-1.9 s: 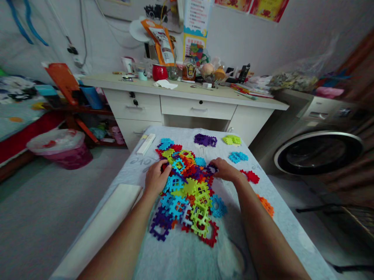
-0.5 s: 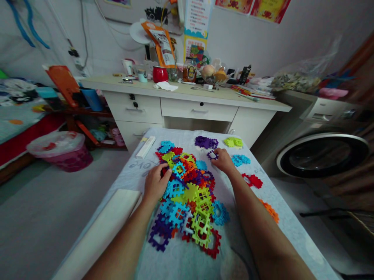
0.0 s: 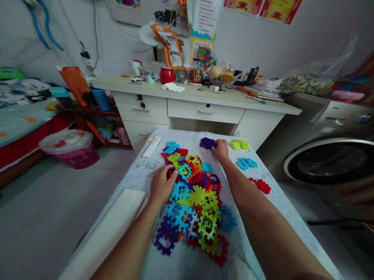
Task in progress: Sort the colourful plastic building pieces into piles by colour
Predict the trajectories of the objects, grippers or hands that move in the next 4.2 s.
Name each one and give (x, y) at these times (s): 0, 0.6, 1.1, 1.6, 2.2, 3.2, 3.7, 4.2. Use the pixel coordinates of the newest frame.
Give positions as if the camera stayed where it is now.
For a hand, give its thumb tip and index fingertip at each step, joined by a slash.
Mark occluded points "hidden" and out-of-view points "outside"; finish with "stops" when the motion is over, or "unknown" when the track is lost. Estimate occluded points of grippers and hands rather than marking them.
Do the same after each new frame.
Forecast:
small light blue piece: (207, 167) (207, 167) (211, 168) (244, 160) (240, 162) hidden hidden hidden
small purple frame piece: hidden hidden hidden (214, 180) (214, 180) (213, 177) (214, 177) (220, 170)
right hand: (214, 147)/(214, 143) (210, 172)/(206, 163) (215, 167)/(213, 165) (245, 160)/(243, 156) (245, 167)/(239, 160) (215, 186)/(211, 177) (215, 185)/(214, 175) (220, 178)/(219, 167)

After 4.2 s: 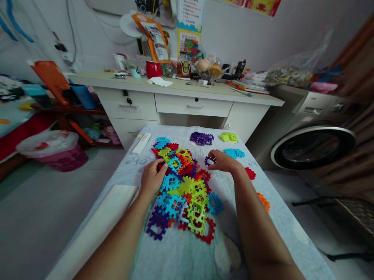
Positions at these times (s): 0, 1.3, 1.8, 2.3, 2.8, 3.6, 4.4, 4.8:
small purple frame piece: (209, 161) (219, 145) (205, 137) hidden hidden hidden hidden hidden
red square piece: (203, 176) (203, 176) (203, 176) (205, 175) (212, 173) (212, 174) (246, 170) (245, 171)
right hand: (209, 168)/(208, 159) (217, 150)/(219, 145) (205, 138)/(206, 135) (206, 174)/(204, 172) (215, 174)/(214, 171) (217, 183)/(211, 168) (241, 172)/(247, 166) (241, 172)/(248, 166)

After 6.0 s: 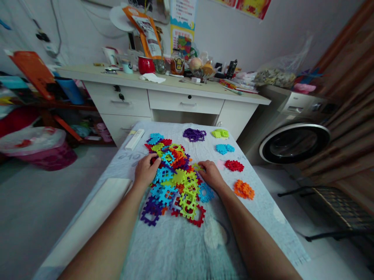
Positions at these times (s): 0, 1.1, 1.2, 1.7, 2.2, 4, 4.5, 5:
small lime green piece: (198, 167) (220, 133) (219, 133) hidden hidden hidden hidden hidden
right hand: (200, 171)/(197, 165) (219, 128)/(220, 129) (219, 126)/(221, 125) (215, 137)/(217, 135) (198, 170)/(195, 167) (225, 134)/(226, 134) (225, 137)/(223, 135) (225, 138)/(223, 136)

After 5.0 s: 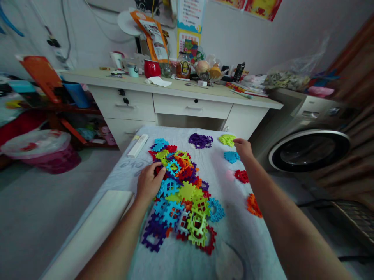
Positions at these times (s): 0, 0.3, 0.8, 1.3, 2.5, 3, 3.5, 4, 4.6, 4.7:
solid lime green square piece: (188, 191) (188, 191) (188, 188) (197, 178) (235, 142) (234, 143) (234, 143) (234, 143) hidden hidden
red triangular piece: hidden hidden hidden hidden hidden hidden (186, 165) (185, 164) (221, 162) (238, 162)
right hand: (234, 145)/(232, 143) (202, 169)/(201, 169) (189, 196)/(186, 182) (196, 175)/(198, 174) (237, 141)/(238, 142) (238, 143)/(238, 143) (192, 162)/(190, 161) (188, 163)/(186, 163) (228, 165)/(227, 164) (244, 167)/(243, 166)

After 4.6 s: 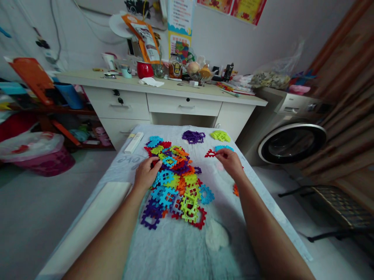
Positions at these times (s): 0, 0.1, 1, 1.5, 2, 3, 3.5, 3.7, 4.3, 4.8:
red triangular piece: (210, 153) (226, 153) (241, 165) (241, 167) (241, 167) (241, 167) (241, 167) (241, 167) (241, 167) hidden
small purple piece: (198, 170) (198, 170) (198, 170) (198, 170) (198, 171) (201, 139) (199, 139) hidden hidden hidden
orange building piece: hidden hidden hidden hidden hidden (185, 154) (185, 154) (185, 154) (186, 153) (215, 163)
right hand: (217, 156)/(215, 155) (231, 156)/(230, 156) (249, 167)/(244, 164) (203, 173)/(198, 166) (201, 177)/(197, 175) (201, 140)/(200, 140) (199, 145)/(196, 143) (190, 150)/(188, 150) (187, 155)/(186, 153) (223, 168)/(218, 164)

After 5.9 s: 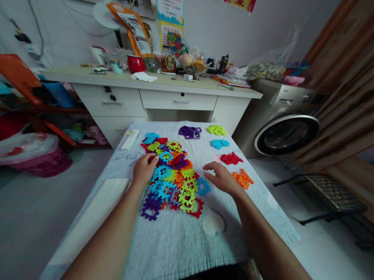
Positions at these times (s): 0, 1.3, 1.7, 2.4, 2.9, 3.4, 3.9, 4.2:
purple window square piece: (180, 164) (190, 154) (193, 133) (191, 132) hidden hidden hidden hidden
purple building piece: hidden hidden hidden (181, 154) (184, 156) (185, 154) (189, 147) (191, 133)
right hand: (206, 174)/(202, 169) (192, 158)/(195, 154) (191, 137)/(193, 134) (191, 135)/(191, 131) (180, 164)/(179, 154) (185, 160)/(183, 151) (191, 151)/(190, 146) (190, 137)/(190, 133)

